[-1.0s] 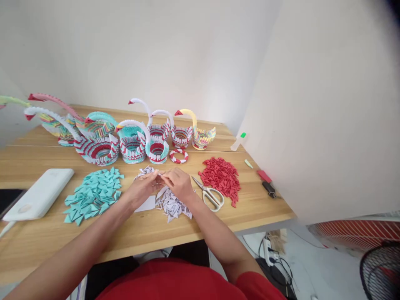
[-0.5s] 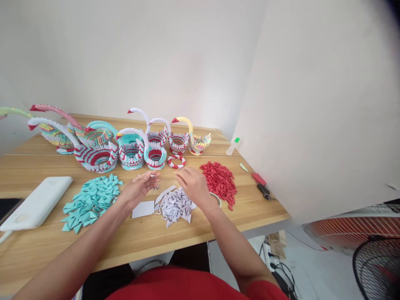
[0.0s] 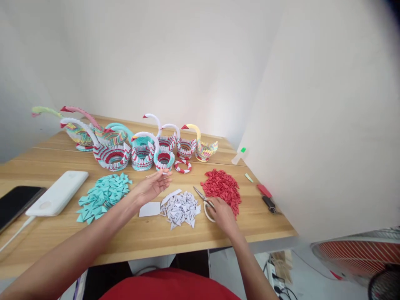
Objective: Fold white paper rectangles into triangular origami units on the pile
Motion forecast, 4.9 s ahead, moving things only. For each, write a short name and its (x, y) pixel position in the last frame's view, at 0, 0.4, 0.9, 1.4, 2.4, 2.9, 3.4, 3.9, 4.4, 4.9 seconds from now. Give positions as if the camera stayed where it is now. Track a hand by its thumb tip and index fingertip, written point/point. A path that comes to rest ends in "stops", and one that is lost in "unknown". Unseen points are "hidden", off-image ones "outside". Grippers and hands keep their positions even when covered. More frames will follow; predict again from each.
white-handled scissors: (206, 203) (183, 201) (171, 199) (170, 201) (172, 206) (166, 202) (168, 204) (168, 203) stops
small folded white paper piece: (166, 172) (161, 176) (159, 179) (163, 182) stops
left hand: (162, 171)/(166, 170) (159, 176)/(162, 175) (159, 176)/(162, 177) (162, 180)/(166, 182) (158, 179)/(165, 180) (160, 178)/(166, 178) (156, 175)/(162, 176) (161, 179)/(166, 180) (158, 177)/(163, 178) (160, 178)/(165, 180)
right hand: (211, 207)/(206, 202) (191, 205)/(186, 196) (183, 206)/(178, 198) (181, 207)/(177, 196) (180, 210)/(177, 201) (178, 207)/(173, 195) (181, 208)/(176, 198) (180, 207)/(175, 196) (181, 208)/(176, 198) (178, 206)/(173, 196)

